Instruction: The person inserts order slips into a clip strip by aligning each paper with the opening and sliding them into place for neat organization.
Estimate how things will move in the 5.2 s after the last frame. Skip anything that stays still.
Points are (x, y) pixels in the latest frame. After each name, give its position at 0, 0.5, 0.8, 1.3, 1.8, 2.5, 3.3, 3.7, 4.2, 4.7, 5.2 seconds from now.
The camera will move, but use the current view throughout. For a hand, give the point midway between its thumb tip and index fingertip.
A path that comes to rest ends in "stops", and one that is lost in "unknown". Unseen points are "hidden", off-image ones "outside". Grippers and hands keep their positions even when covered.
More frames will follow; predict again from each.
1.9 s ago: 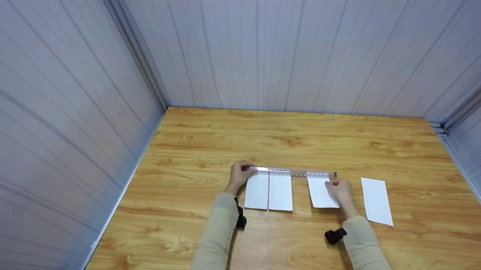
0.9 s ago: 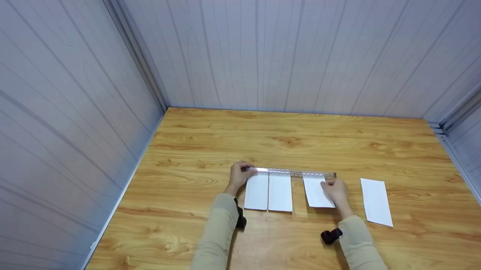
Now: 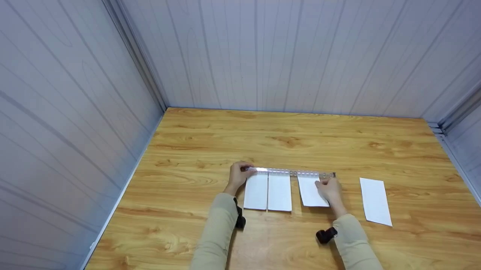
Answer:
white paper order slip: (313, 190) (310, 189) (309, 189) (307, 189) (306, 190) (304, 191) stops
right hand: (317, 184) (314, 184) (313, 184) (310, 183) (310, 183) (311, 184) (311, 183) (316, 185) (329, 187) (347, 187) (361, 188)

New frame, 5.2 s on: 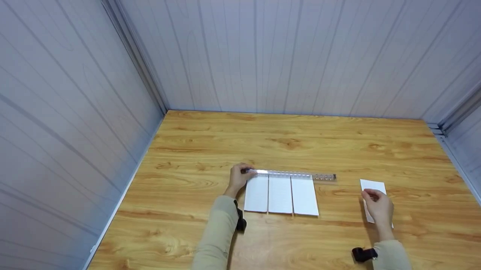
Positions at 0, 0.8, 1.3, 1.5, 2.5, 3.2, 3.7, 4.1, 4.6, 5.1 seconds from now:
white paper order slip: (376, 202) (376, 202) (376, 202) (376, 203) (377, 204) (377, 204) (375, 201) (374, 199) (366, 201) (362, 202)
right hand: (362, 190) (378, 190) (378, 192) (377, 193) (378, 194) (379, 194) (378, 193) (380, 192) (374, 192) (368, 191)

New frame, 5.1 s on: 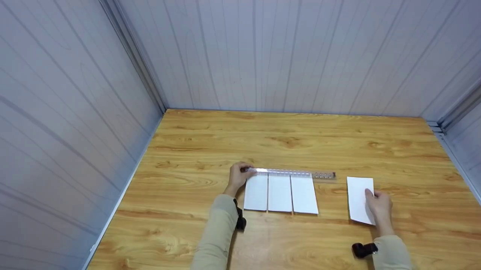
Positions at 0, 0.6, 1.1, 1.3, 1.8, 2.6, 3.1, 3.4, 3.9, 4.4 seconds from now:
white paper order slip: (362, 200) (355, 200) (351, 199) (350, 197) (346, 195) (341, 193) (340, 192) (337, 192) (335, 192) (333, 191)
right hand: (367, 190) (359, 189) (353, 188) (352, 188) (349, 186) (344, 184) (342, 184) (339, 185) (338, 184) (334, 186)

